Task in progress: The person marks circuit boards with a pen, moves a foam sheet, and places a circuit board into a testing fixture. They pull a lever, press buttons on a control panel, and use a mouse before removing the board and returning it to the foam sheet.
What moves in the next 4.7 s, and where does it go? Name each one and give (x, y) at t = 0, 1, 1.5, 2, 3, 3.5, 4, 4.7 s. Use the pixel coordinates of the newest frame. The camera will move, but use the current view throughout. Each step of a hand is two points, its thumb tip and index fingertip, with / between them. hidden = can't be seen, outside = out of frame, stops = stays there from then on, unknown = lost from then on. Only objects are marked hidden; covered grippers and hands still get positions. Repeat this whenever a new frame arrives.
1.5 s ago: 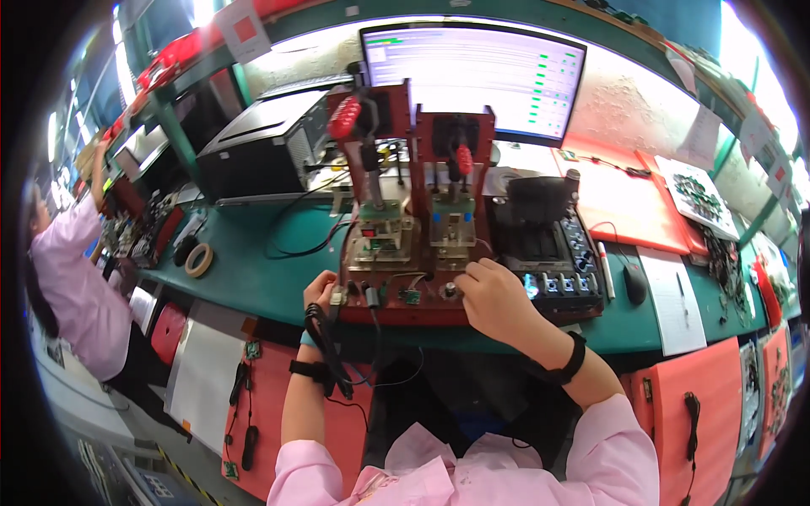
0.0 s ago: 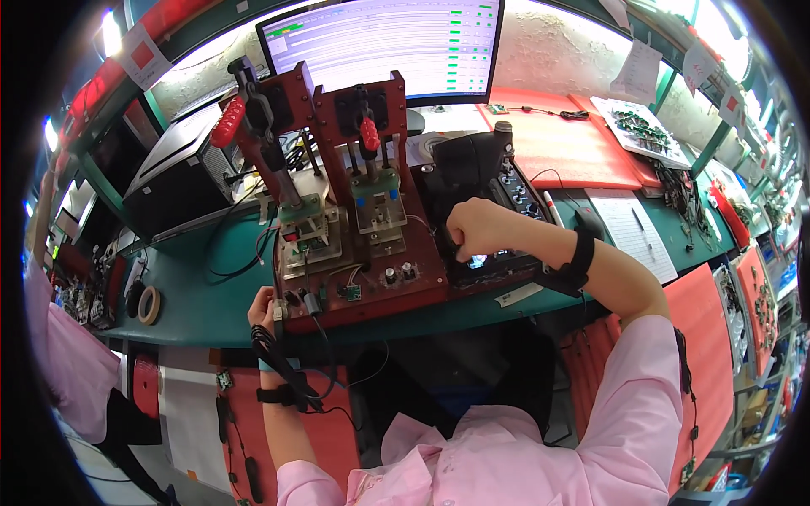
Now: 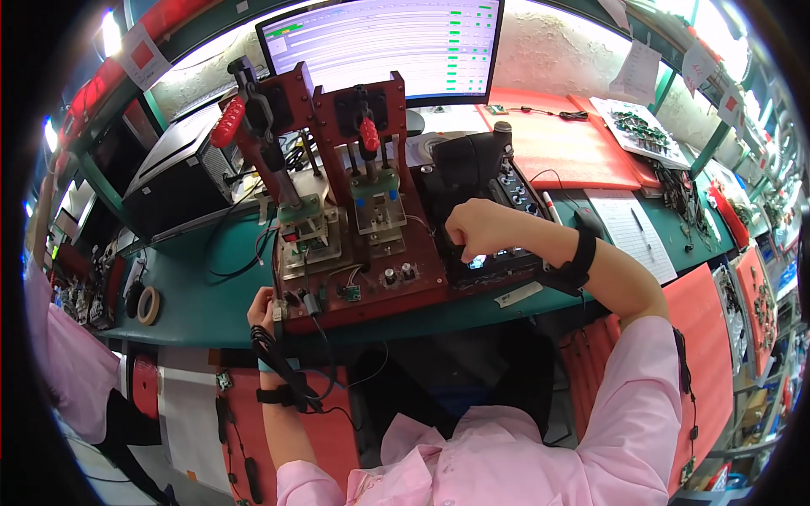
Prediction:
black bundled cable: (280, 363) (262, 334) (244, 346) (268, 365) (280, 365) stops
left hand: (271, 299)/(274, 294) (272, 322)/(261, 292) (253, 318)/(253, 290) (265, 304)/(265, 290) (276, 299)/(279, 297) stops
right hand: (467, 251)/(467, 244) (504, 244)/(499, 242) (515, 242)/(509, 237) (540, 238)/(531, 236) (533, 217)/(535, 217) (534, 209)/(531, 207) (533, 208)/(530, 205) (520, 197)/(521, 197)

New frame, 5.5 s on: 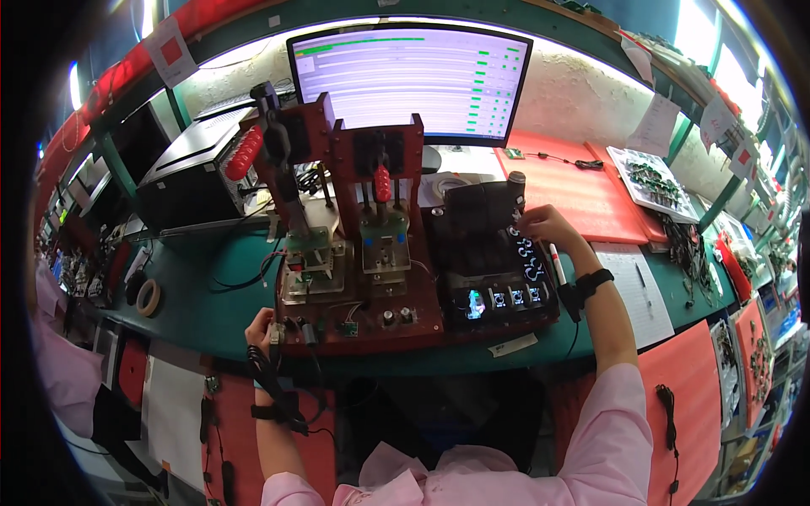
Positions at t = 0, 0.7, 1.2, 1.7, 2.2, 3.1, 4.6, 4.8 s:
black throttle handle of the control panel: (480, 206) (482, 202) (486, 230) (489, 230) (477, 201) stops
right hand: (518, 229)/(518, 228) (463, 205)/(464, 183) (452, 252)/(466, 207) (477, 269)/(487, 211) (440, 185)/(461, 186) (433, 187)/(448, 189) stops

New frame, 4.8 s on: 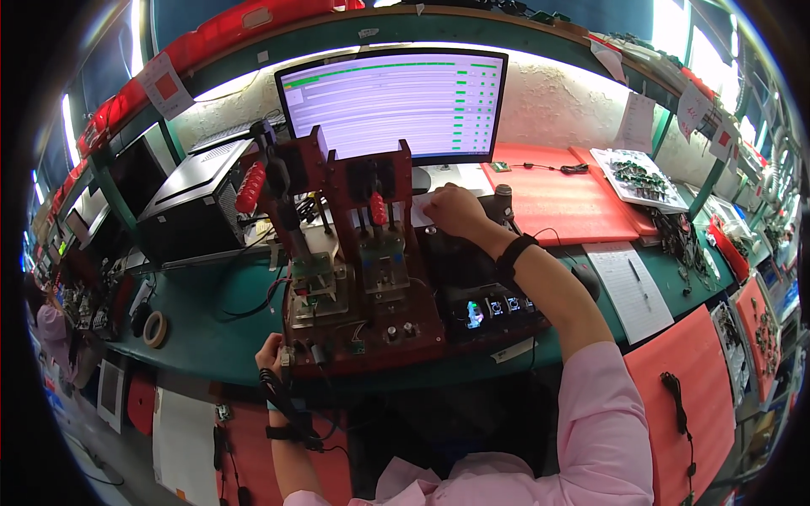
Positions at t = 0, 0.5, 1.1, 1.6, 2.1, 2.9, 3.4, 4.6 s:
right hand: (424, 205)/(437, 211) (438, 210)/(448, 217) (575, 286)/(589, 264) (574, 282)/(582, 262) stops

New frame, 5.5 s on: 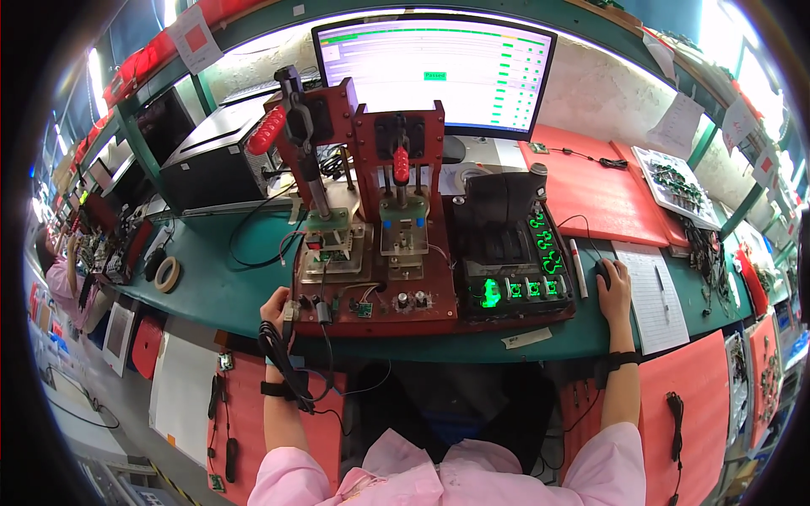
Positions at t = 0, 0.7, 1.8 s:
large red-handled clamp lever: (267, 130) (267, 130) (288, 128)
left hand: (290, 300)/(290, 298) (289, 298)/(290, 299) (286, 360)/(298, 362)

